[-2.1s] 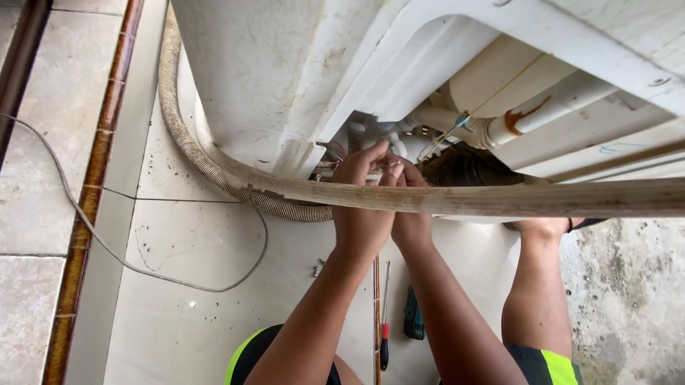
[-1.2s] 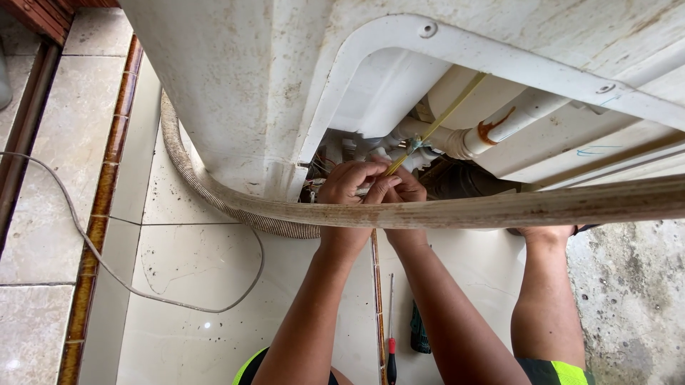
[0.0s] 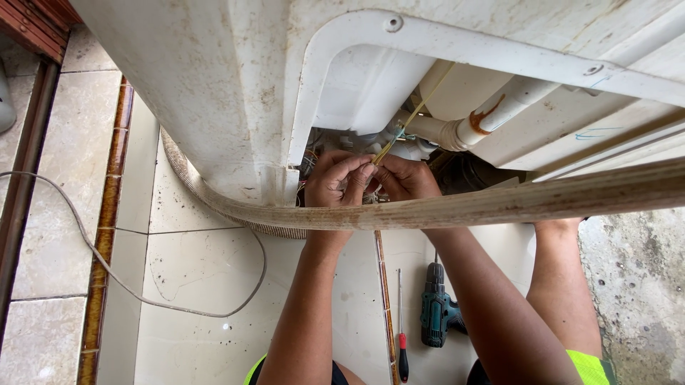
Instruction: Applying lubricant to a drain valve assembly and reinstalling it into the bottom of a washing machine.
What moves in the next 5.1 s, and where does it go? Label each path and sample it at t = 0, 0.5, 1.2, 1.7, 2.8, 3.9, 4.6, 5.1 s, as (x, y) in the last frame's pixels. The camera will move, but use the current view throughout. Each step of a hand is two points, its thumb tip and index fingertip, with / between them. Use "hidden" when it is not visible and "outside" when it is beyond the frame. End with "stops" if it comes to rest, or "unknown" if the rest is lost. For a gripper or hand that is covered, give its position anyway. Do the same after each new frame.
left hand: (373, 164)/(369, 154) (358, 173)/(364, 165) (362, 169)/(365, 162) (366, 169)/(364, 162) (381, 165)/(367, 165) (369, 166)/(368, 164) stops
right hand: (365, 163)/(361, 175) (361, 167)/(367, 181) (364, 171)/(360, 166) (362, 172)/(361, 154) (369, 169)/(364, 167) (366, 172)/(361, 176) (369, 168)/(366, 170) (374, 168)/(371, 163)

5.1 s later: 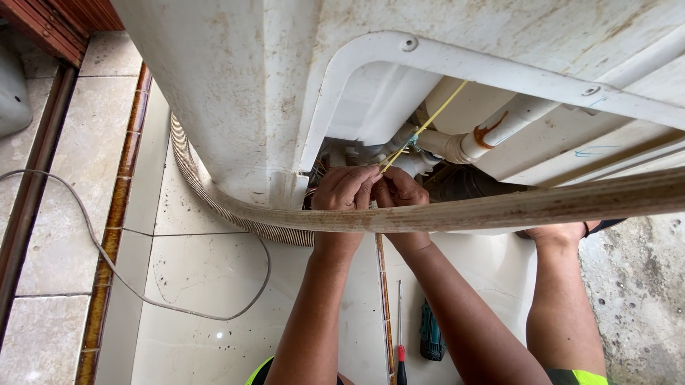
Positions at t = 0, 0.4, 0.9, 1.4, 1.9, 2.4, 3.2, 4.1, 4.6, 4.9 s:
yellow drain pull strap with teal knot: (416, 135) (415, 134) (413, 127) (421, 140) (431, 141) (423, 143) (421, 136) (407, 136) (415, 139) (417, 137)
left hand: (378, 171)/(379, 168) (380, 167)/(377, 162) (375, 170)/(373, 158) (373, 170)/(381, 171) (371, 164)/(381, 171) (377, 171)/(386, 174) (380, 165)/(376, 169) (365, 171)/(365, 173) (381, 170)/(380, 176) (379, 167)/(380, 173)
right hand: (380, 175)/(377, 171) (376, 172)/(373, 167) (387, 152)/(389, 156) (391, 170)/(388, 173) (395, 161)/(395, 166) (392, 165)/(392, 173) (393, 160)/(385, 159) (373, 193)/(367, 183) (380, 175)/(376, 184) (376, 174)/(376, 172)

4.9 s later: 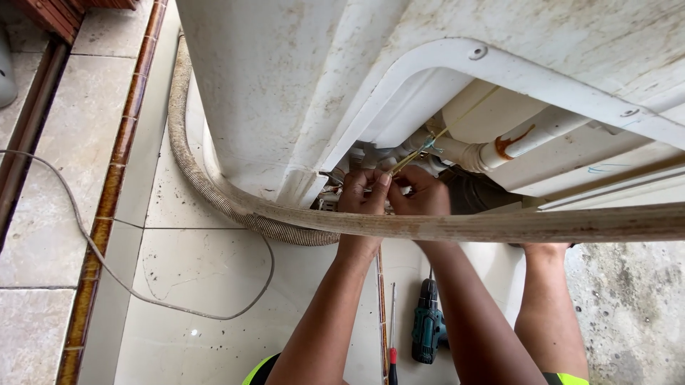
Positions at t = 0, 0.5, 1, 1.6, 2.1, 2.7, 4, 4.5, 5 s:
left hand: (390, 171)/(390, 176) (388, 167)/(391, 168) (380, 174)/(385, 161) (382, 172)/(379, 161) (397, 166)/(394, 164) (382, 174)/(387, 165) (377, 181)/(379, 163) (383, 173)/(382, 172) (385, 174)/(383, 176)
right hand: (386, 177)/(385, 175) (384, 164)/(386, 164) (382, 168)/(388, 164) (380, 172)/(381, 181) (382, 181)/(386, 190) (388, 183)/(392, 191) (399, 157)/(412, 168) (390, 163)/(393, 161) (412, 149)/(417, 144)

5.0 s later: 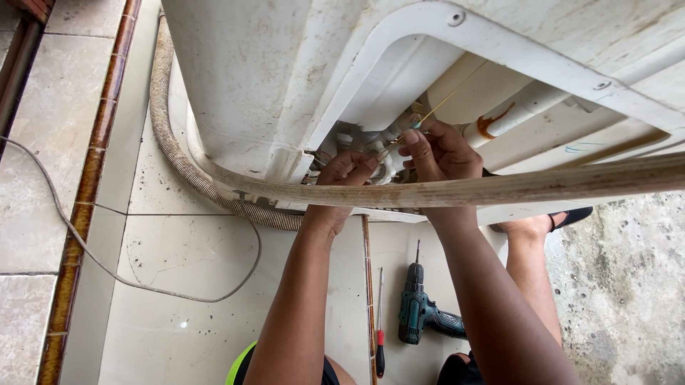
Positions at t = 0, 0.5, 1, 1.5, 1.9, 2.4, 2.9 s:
yellow drain pull strap with teal knot: (420, 122) (417, 122) (411, 118) (411, 119) (397, 114) (405, 122) (418, 121)
left hand: (381, 157)/(378, 159) (374, 161)/(370, 161) (359, 152)/(369, 146) (372, 166)/(369, 167) (362, 163)/(369, 174) (370, 163)/(376, 166) (366, 164)/(374, 167)
right hand: (409, 131)/(413, 127) (385, 165)/(389, 158) (381, 198)/(388, 198) (400, 222)/(399, 217) (380, 236)/(378, 232) (383, 240)/(381, 237) (372, 165)/(376, 167)

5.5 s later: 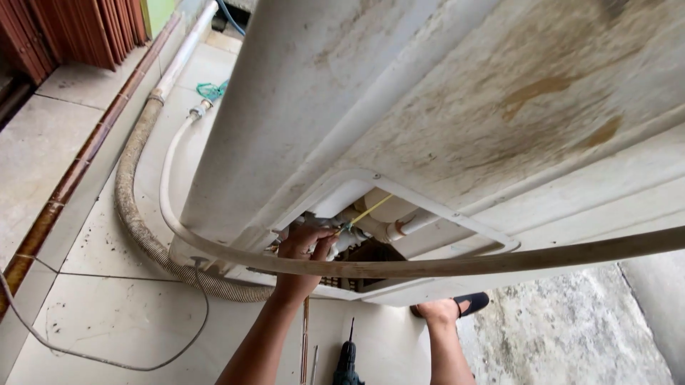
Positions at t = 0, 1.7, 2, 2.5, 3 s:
left hand: (339, 231)/(336, 231) (333, 246)/(332, 241) (310, 243)/(312, 237) (315, 246)/(311, 247) (313, 255)/(313, 252)
right hand: (596, 49)/(614, 35) (493, 347)/(511, 320) (413, 322)/(425, 303) (329, 237)/(332, 238) (321, 241)/(328, 244)

